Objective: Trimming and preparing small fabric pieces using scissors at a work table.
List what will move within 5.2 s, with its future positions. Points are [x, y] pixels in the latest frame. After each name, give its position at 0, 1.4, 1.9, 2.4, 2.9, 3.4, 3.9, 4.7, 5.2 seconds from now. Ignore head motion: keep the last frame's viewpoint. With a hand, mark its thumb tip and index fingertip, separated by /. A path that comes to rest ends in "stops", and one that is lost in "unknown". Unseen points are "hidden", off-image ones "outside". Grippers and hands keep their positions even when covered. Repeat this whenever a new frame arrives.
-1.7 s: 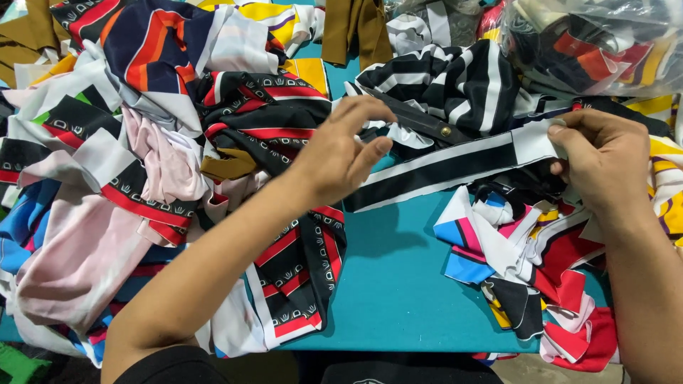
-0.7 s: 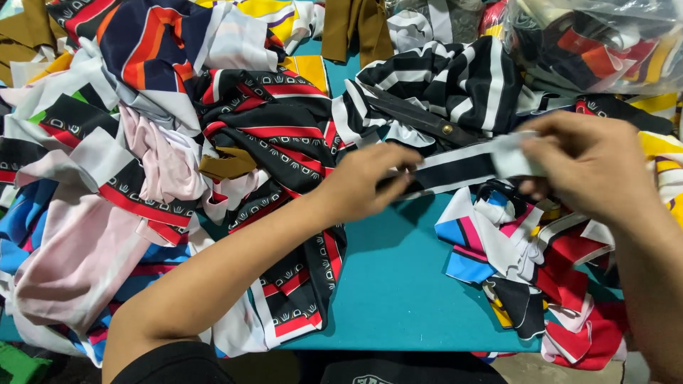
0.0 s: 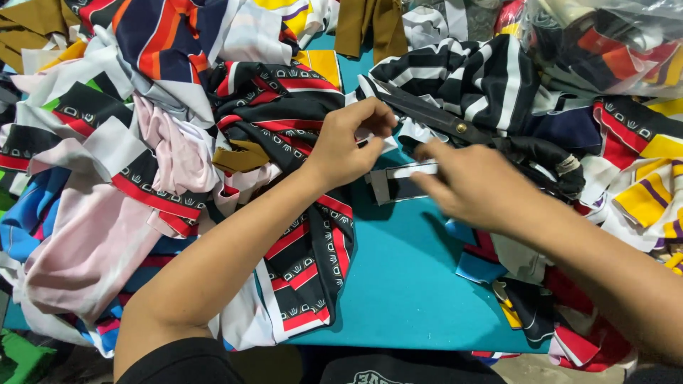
black and white fabric strip: [411, 181] [434, 178] [436, 179] [442, 188] [408, 207] [411, 200] [412, 207] [417, 198] [416, 176]
left hand: [381, 137]/[397, 126] [420, 165]/[422, 160] [418, 177]/[419, 169] [417, 201]/[418, 198] [405, 136]/[404, 155] [413, 210]/[386, 195] [394, 200]/[395, 190] [405, 206]/[419, 183] [397, 185]/[410, 161]
right hand: [419, 177]/[418, 163] [458, 171]/[454, 158] [455, 168]/[460, 171] [466, 163]/[465, 144] [412, 180]/[410, 163] [431, 190]/[433, 187] [426, 191]/[422, 185] [428, 202]/[425, 191] [434, 184]/[423, 170]

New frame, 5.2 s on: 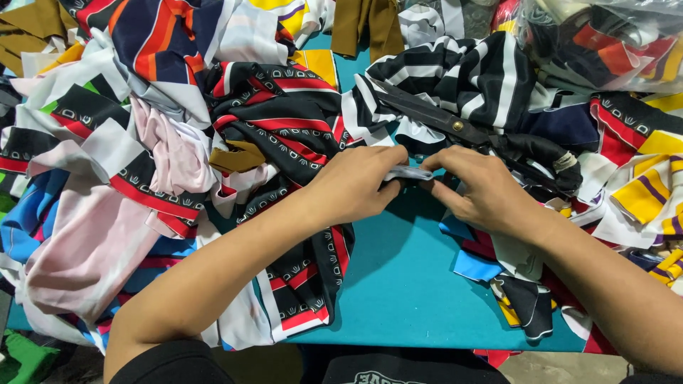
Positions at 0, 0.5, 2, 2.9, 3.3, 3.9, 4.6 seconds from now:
black and white fabric strip: [412, 175] [417, 178] [421, 174] [427, 182] [429, 173] [431, 159] [411, 170]
left hand: [393, 184]/[406, 160] [397, 182]/[404, 172] [412, 156]/[417, 148] [416, 184]/[421, 180] [424, 190]/[425, 182] [418, 172]/[418, 146] [402, 165]/[418, 146]
right hand: [430, 183]/[420, 169] [426, 189]/[422, 172] [428, 180]/[417, 181] [431, 161]/[406, 177] [426, 174]/[414, 161] [433, 166]/[431, 146] [423, 192]/[421, 173]

